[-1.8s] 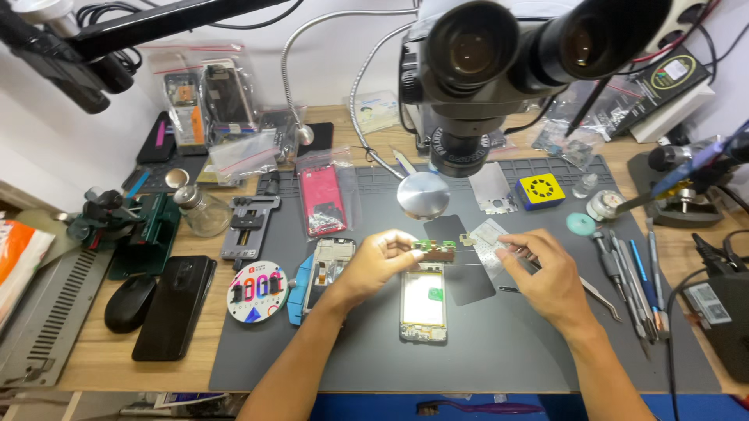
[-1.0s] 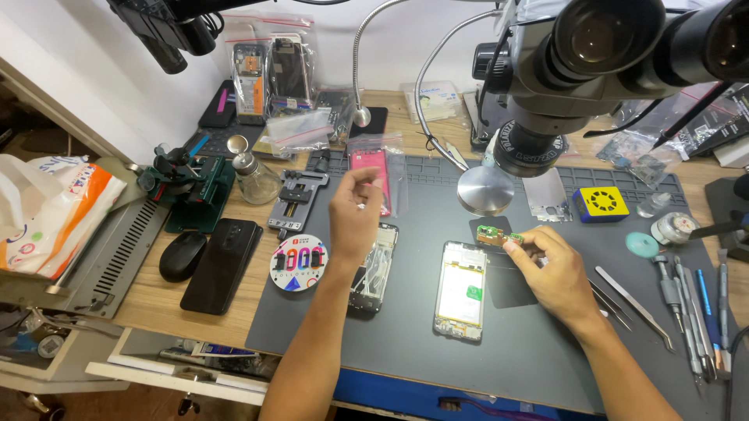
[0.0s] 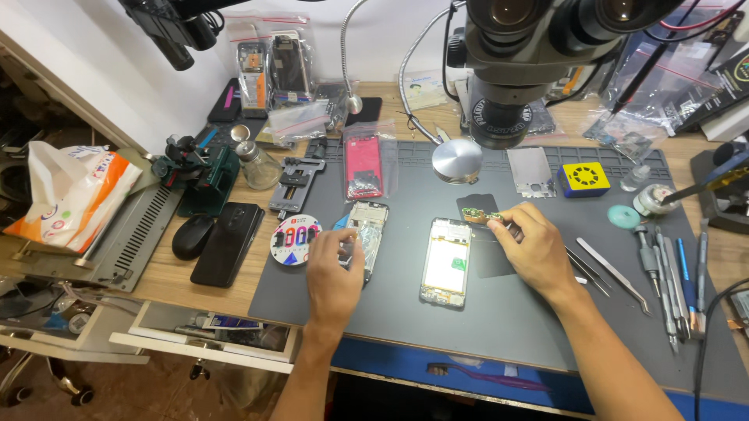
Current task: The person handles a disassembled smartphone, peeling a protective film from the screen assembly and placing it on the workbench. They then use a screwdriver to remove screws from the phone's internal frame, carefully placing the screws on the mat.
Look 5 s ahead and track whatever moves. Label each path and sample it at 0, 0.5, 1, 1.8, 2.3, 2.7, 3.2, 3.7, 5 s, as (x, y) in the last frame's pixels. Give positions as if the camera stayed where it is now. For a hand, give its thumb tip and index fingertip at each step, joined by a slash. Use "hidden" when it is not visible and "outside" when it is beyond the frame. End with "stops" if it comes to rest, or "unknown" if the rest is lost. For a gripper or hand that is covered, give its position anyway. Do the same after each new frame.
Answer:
silver phone battery with yellow edges: (446, 265) (446, 265) (452, 260) (450, 260) (407, 244) (415, 251) (402, 252) (408, 257) (428, 264)
curved silver tweezers: (612, 274) (612, 274) (612, 274) (612, 274) (612, 274) (612, 274) (612, 274) (612, 274) (478, 256)
left hand: (356, 243)/(355, 233) (478, 275)/(434, 246) (466, 275)/(451, 264) (454, 256)/(447, 262) (383, 241)/(394, 239) (390, 247)/(415, 231) (397, 250)/(389, 239) (403, 254)/(392, 242) (424, 277)/(413, 244)
right hand: (493, 223)/(497, 221) (499, 221)/(503, 219) (502, 221)/(507, 221) (499, 223)/(502, 223) (501, 227)/(502, 222) (493, 227)/(496, 229) (493, 229)/(499, 223) (488, 248)/(487, 228) (473, 261)/(469, 251)

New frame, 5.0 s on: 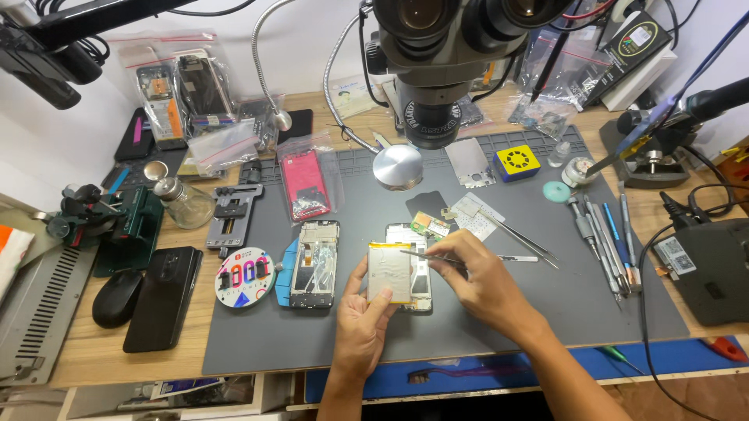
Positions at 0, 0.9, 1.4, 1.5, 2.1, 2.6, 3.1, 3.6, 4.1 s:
silver phone battery with yellow edges: (390, 274) (391, 272) (385, 281) (385, 283) (384, 290) (381, 291) (382, 294) (356, 264) (366, 270)
curved silver tweezers: (438, 258) (424, 286) (401, 277) (401, 280) (398, 276) (392, 273) (393, 274) (515, 241) (516, 251)
left hand: (388, 289)/(371, 256) (393, 291)/(376, 253) (389, 284)/(369, 262) (389, 284)/(369, 265) (388, 281)/(371, 269) (383, 281)/(367, 277) (383, 281)/(367, 281) (355, 253)/(339, 239) (364, 260)/(346, 245)
right hand: (433, 264)/(428, 255) (422, 282)/(401, 277) (415, 283)/(398, 279) (422, 283)/(398, 282) (414, 288)/(399, 280) (412, 288)/(394, 280) (412, 287)/(394, 281) (521, 246)/(515, 240) (517, 257)/(513, 245)

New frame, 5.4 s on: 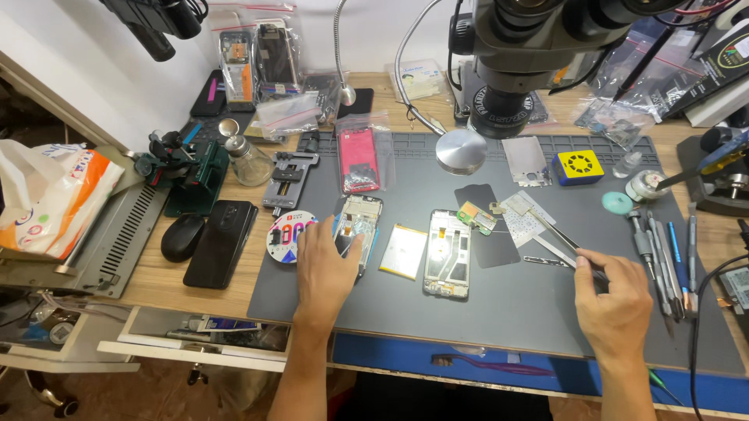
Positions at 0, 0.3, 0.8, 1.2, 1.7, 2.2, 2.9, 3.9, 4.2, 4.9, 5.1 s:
black-edged phone screen assembly with clear film: (357, 232) (357, 232) (356, 227) (375, 227) (382, 243) (377, 249) (395, 258) (399, 262) stops
left hand: (359, 238)/(332, 218) (366, 230)/(335, 220) (371, 243)/(329, 209) (390, 250)/(340, 217) (345, 247)/(385, 223) (347, 258)/(374, 227) (367, 267)/(396, 238) (373, 269)/(404, 243) (375, 269)/(406, 246) (372, 268)/(408, 249) (375, 267)/(403, 243)
right hand: (586, 262)/(580, 255) (583, 263)/(578, 255) (533, 268)/(529, 258) (391, 291)/(386, 253) (424, 272)/(416, 251) (456, 238)/(453, 223) (415, 242)/(413, 243) (410, 244)/(408, 234) (411, 245)/(415, 240) (408, 255)/(409, 235) (412, 250)/(414, 246)

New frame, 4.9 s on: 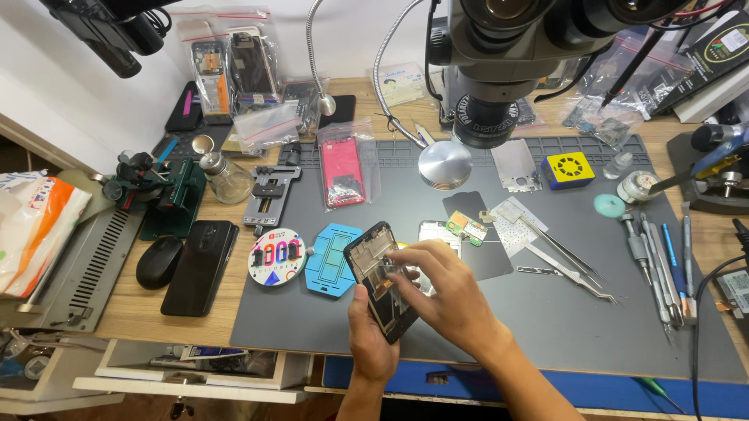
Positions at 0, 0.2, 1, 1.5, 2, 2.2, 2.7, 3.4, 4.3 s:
black-edged phone screen assembly with clear film: (384, 281) (386, 281) (379, 280) (376, 282) (376, 283) (374, 283) (378, 283) (373, 281) (360, 285)
left hand: (357, 289)/(394, 266) (361, 289)/(390, 260) (359, 289)/(391, 273) (352, 291)/(389, 270) (349, 292)/(385, 267) (345, 291)/(385, 259) (347, 288)/(382, 260) (341, 283)/(382, 256) (342, 306)/(375, 264)
right hand: (393, 276)/(393, 255) (397, 271)/(399, 267) (394, 280)/(395, 276) (395, 285)/(396, 266) (391, 281)/(399, 254) (396, 283)/(408, 262) (413, 261)/(407, 266) (414, 291)/(417, 304) (399, 302)/(403, 313)

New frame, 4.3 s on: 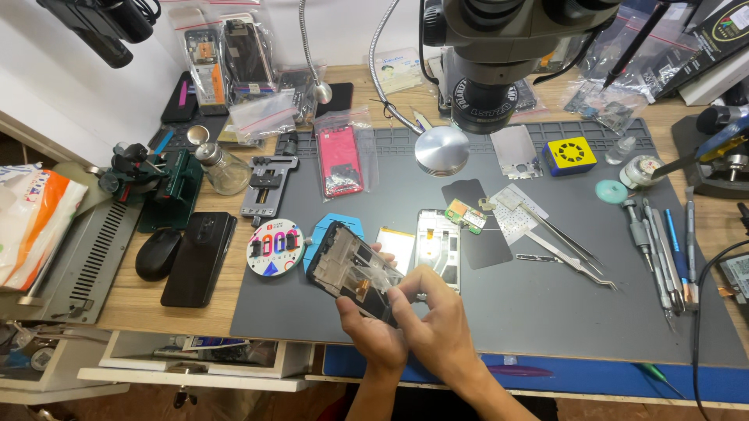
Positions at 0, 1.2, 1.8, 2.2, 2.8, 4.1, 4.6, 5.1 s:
phone frame with bright silver interior: (438, 249) (438, 249) (438, 249) (438, 249) (438, 249) (438, 249) (462, 244) (443, 237)
black-edged phone screen assembly with clear film: (357, 275) (350, 276) (353, 275) (364, 272) (369, 255) (369, 256) (323, 243) (326, 248)
left hand: (339, 295)/(372, 253) (330, 298)/(352, 254) (329, 292)/(367, 252) (394, 291)/(376, 255) (379, 281)/(341, 257) (360, 268)/(358, 274) (311, 257)/(308, 261) (313, 260)/(312, 268)
right hand: (396, 291)/(400, 302) (379, 303)/(389, 312) (384, 304)/(392, 296) (395, 287)/(393, 277) (386, 269)/(393, 273) (380, 261)/(384, 267) (397, 296)/(428, 250) (423, 284)/(438, 241)

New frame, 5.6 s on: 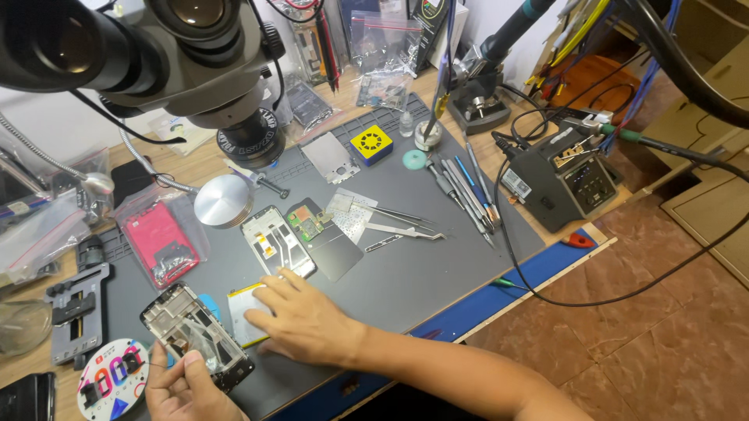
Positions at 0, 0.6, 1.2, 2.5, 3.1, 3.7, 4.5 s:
silver phone battery with yellow edges: (249, 313) (248, 287) stops
black-edged phone screen assembly with clear film: (197, 337) (211, 335) (229, 352) (281, 338) (292, 337) (297, 328) (291, 325)
gray precision screwdriver: (445, 187) (445, 187) (444, 179) (332, 271) (331, 276) (323, 262) (315, 268)
left hand: (191, 358)/(185, 360) (209, 352)/(207, 355) (240, 357)/(204, 345) (312, 357)/(299, 342) (328, 358)/(324, 337) (347, 330)/(311, 283) (336, 309)/(303, 279)
right hand: (263, 352)/(261, 318) (332, 241)/(325, 230) (437, 180)/(452, 175) (336, 289)/(334, 247) (339, 296)/(329, 254) (333, 282)/(317, 243) (317, 277)/(316, 257)

